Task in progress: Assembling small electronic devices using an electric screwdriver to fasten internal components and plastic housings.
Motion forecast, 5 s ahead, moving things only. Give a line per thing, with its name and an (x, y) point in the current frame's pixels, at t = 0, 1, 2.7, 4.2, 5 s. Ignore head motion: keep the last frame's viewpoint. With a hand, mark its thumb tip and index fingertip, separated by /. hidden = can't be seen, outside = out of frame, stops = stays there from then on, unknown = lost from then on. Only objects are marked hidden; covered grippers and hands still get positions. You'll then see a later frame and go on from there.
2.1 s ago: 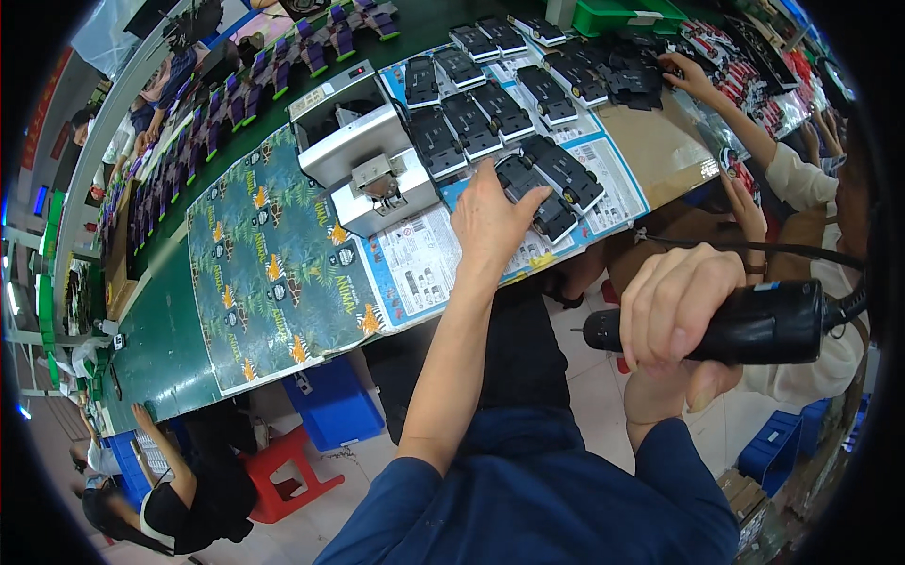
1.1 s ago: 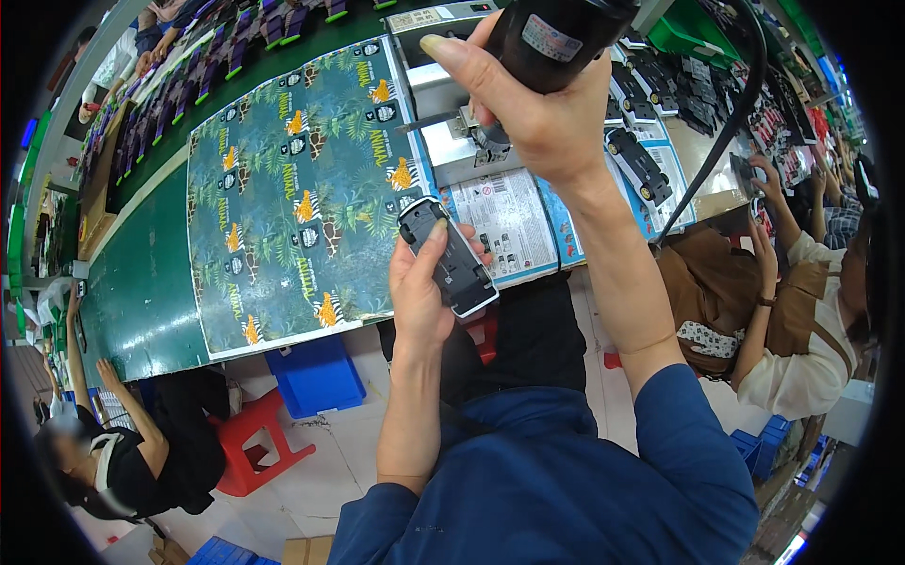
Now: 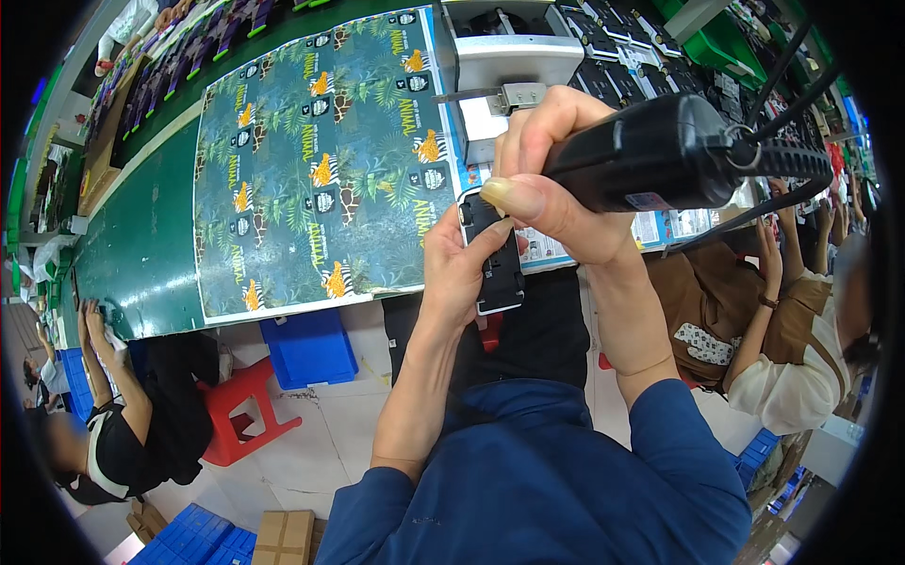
black electric screwdriver: (615, 162) (638, 62) (649, 219) (798, 281) (809, 292)
white toy car with black underside: (491, 251) (464, 234) (445, 217) (106, 270) (106, 270)
left hand: (508, 223)/(504, 211) (481, 232)/(463, 181) (451, 195)/(443, 163) (555, 214)/(556, 207) (666, 157)/(622, 143)
right hand: (484, 196)/(520, 173) (549, 21)/(575, 34) (584, 275)/(576, 215) (777, 346)/(786, 282) (790, 350)/(794, 294)

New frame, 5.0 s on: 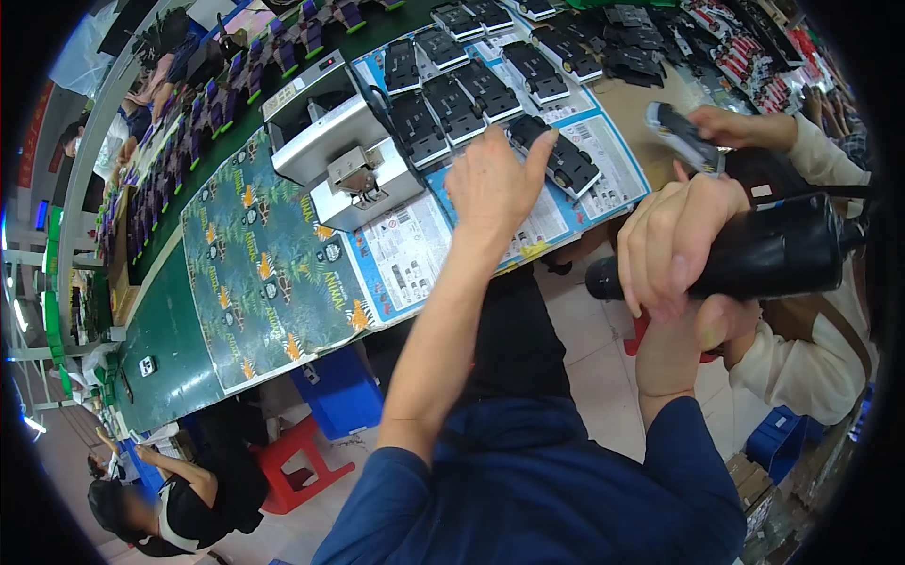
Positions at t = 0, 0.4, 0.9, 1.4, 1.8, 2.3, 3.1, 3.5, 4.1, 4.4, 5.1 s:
black electric screwdriver: (728, 257) (720, 286) (432, 82) (294, 129) (310, 210) (330, 240) (334, 252) (300, 137) (321, 238) (314, 295) (326, 283)
white toy car with black underside: (554, 155) (561, 157) (425, 272) (344, 304) (347, 308) (338, 318) (312, 332) (298, 326) (279, 330) (275, 329) (244, 341)
left hand: (546, 138)/(498, 145) (566, 160)/(515, 131) (447, 250)/(436, 228) (367, 270)/(370, 256) (385, 273)/(385, 255) (397, 278)/(390, 260) (390, 282)/(380, 263) (370, 294)/(357, 257) (371, 295)/(342, 243) (369, 295)/(344, 244) (352, 287)/(350, 239)
right hand: (707, 361)/(690, 272) (694, 381)/(688, 307) (379, 62)/(362, 42) (236, 173)/(269, 164) (272, 215)/(292, 201) (281, 285)/(291, 262) (287, 319)/(297, 287) (243, 149)/(267, 147) (293, 232)/(304, 226) (287, 319)/(302, 294) (290, 340)/(313, 304)

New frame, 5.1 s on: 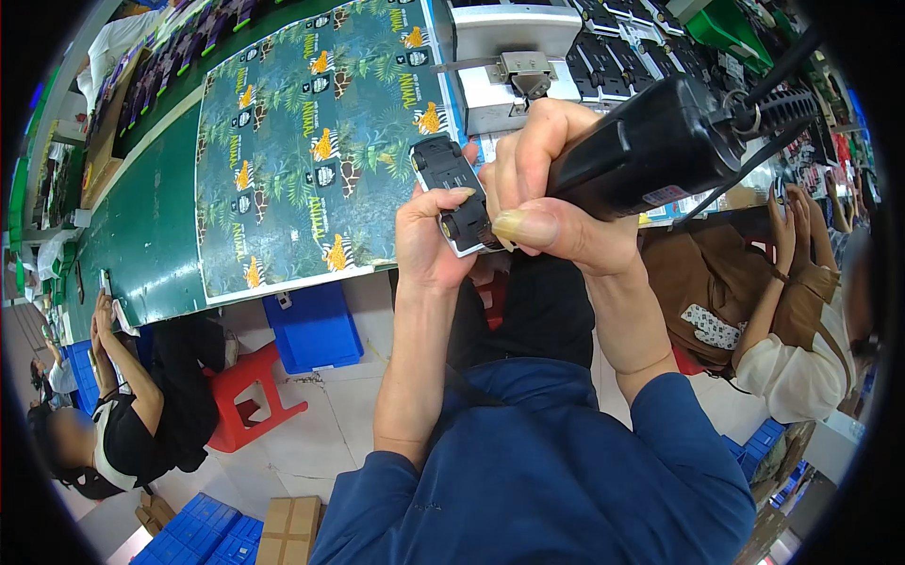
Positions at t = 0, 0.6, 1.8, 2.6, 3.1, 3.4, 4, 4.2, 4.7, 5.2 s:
black electric screwdriver: (615, 162) (697, 212) (820, 327) (796, 201) (636, 26) outside (627, 83) (613, 95) (593, 112) (698, 42)
white toy car with black underside: (454, 195) (412, 184) (98, 306) stops
white toy car with black underside: (690, 149) (690, 149) (690, 149) (531, 212) (469, 202) (468, 204) (479, 205) (478, 204) (477, 206) (444, 189)
left hand: (460, 194)/(459, 143) (367, 141)/(441, 130) (692, 151)/(658, 118) (531, 195)/(520, 176) (474, 183)/(473, 172) (472, 181)/(470, 167) (498, 185)/(489, 169) (500, 188)/(491, 169) (502, 188)/(494, 173) (453, 190)/(446, 149)
right hand: (498, 221)/(536, 183) (666, 291)/(654, 203) (797, 397)/(816, 343) (803, 203)/(797, 157) outside/(548, 5) outside (520, 66)/(534, 77) (482, 97)/(518, 85) (451, 139)/(497, 119) (686, 1)/outside

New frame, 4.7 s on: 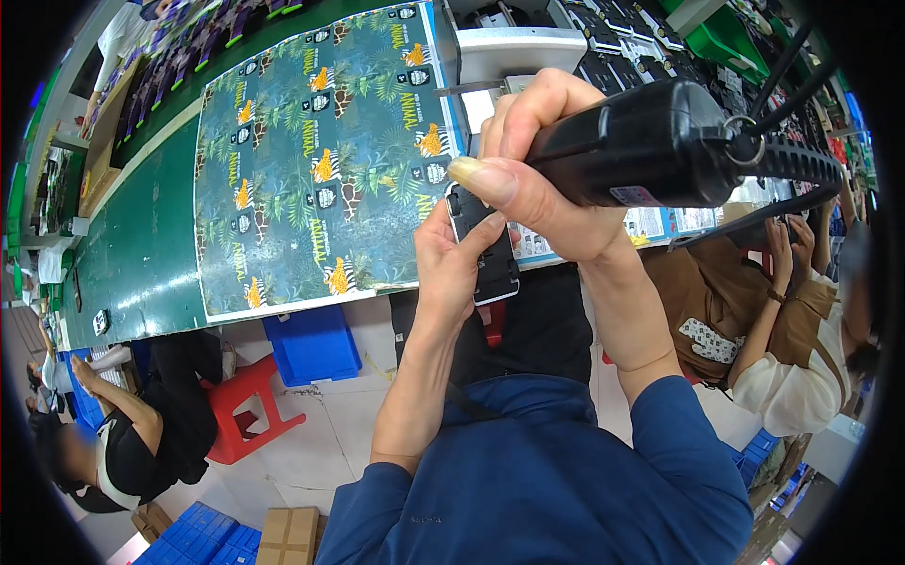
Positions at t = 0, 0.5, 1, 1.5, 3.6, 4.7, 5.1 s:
black electric screwdriver: (601, 153) (710, 79) (598, 42) (637, 193) (784, 335) (811, 256) (662, 56)
white toy car with black underside: (482, 243) (449, 226) (457, 227) (447, 227) (117, 302) hidden hidden
white toy car with black underside: (712, 164) (712, 164) (712, 164) (712, 164) (712, 164) (559, 234) (490, 237)
left hand: (503, 215)/(496, 199) (455, 216)/(447, 173) (454, 230)/(443, 175) (464, 222)/(441, 169) (621, 195)/(619, 167) (555, 208)/(555, 191) (484, 205)/(494, 198)
right hand: (457, 178)/(504, 158) (700, 36)/(680, 21) (524, 22)/(537, 40) (545, 213)/(556, 183) (770, 420)/(769, 352) (786, 233)/(805, 213) (553, 40)/(565, 46)

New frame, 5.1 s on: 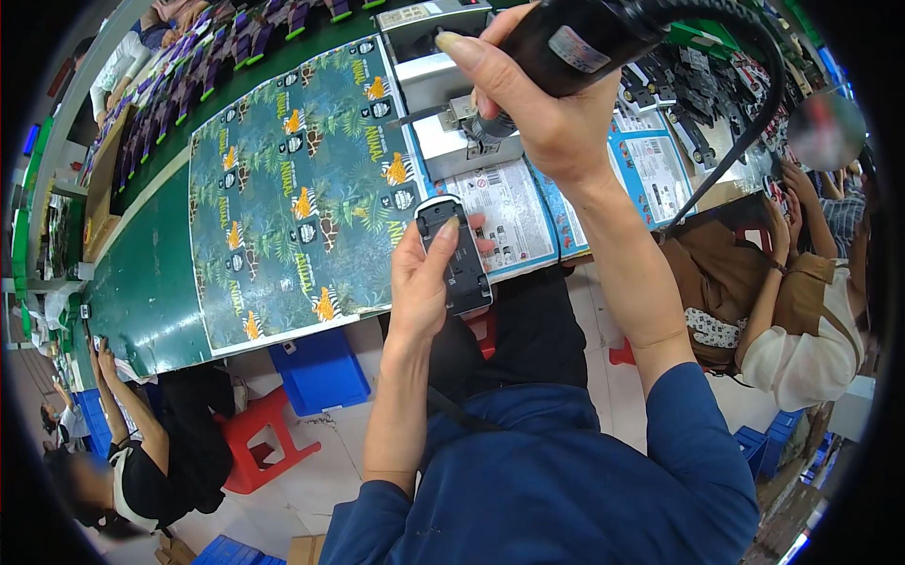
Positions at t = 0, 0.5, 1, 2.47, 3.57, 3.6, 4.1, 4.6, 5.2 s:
black electric screwdriver: (566, 49) (578, 106) (558, 145) (556, 54) (625, 140) (630, 107) (494, 50) (558, 185) (538, 195)
white toy car with black underside: (454, 254) (419, 276) (420, 277) (412, 270) (392, 274) (391, 275) (410, 267) (395, 266) (383, 276)
left hand: (447, 225)/(459, 216) (464, 228)/(468, 214) (465, 235)/(466, 212) (432, 253)/(427, 201) (435, 247)/(417, 199) (435, 248)/(417, 200) (436, 257)/(419, 197) (435, 242)/(414, 196) (402, 209)/(436, 189)
right hand: (450, 65)/(472, 66) (514, 76)/(511, 89) (452, 156)/(467, 142) (482, 64)/(502, 62) (570, 114)/(564, 111) (601, 70)/(593, 71) (412, 23)/(440, 45) (463, 215)/(475, 200) (434, 265)/(468, 236)

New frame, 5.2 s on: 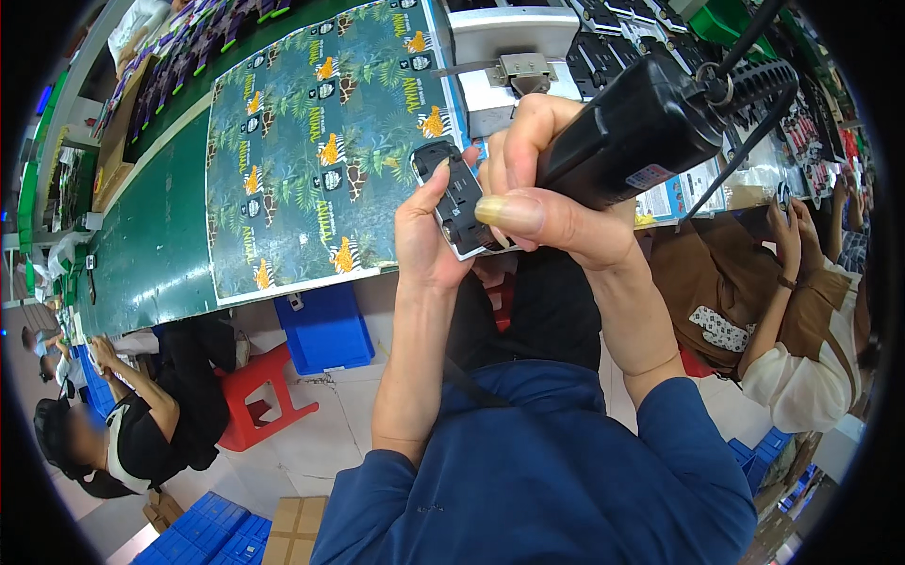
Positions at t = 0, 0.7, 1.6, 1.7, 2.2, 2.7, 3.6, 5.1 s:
black electric screwdriver: (608, 148) (710, 227) (804, 333) (810, 347) (825, 297) (638, 25) (620, 76) (650, 27)
white toy car with black underside: (455, 198) (371, 145) (165, 209) stops
white toy car with black underside: (748, 133) (748, 133) (748, 133) (748, 133) (746, 190) (511, 210) (498, 209) (442, 191)
left hand: (439, 160)/(476, 144) (418, 140)/(421, 118) (639, 145)/(613, 116) (657, 143)/(613, 116) (656, 173)/(635, 138) (483, 191)/(482, 172) (503, 194)/(502, 168) (464, 200)/(458, 149)
right hand: (491, 207)/(528, 182) (723, 301)/(712, 226) (780, 414)/(801, 358) (785, 422)/(804, 371) (808, 357)/(826, 297) (535, 9)/(546, 6) (515, 75)/(523, 65) outside

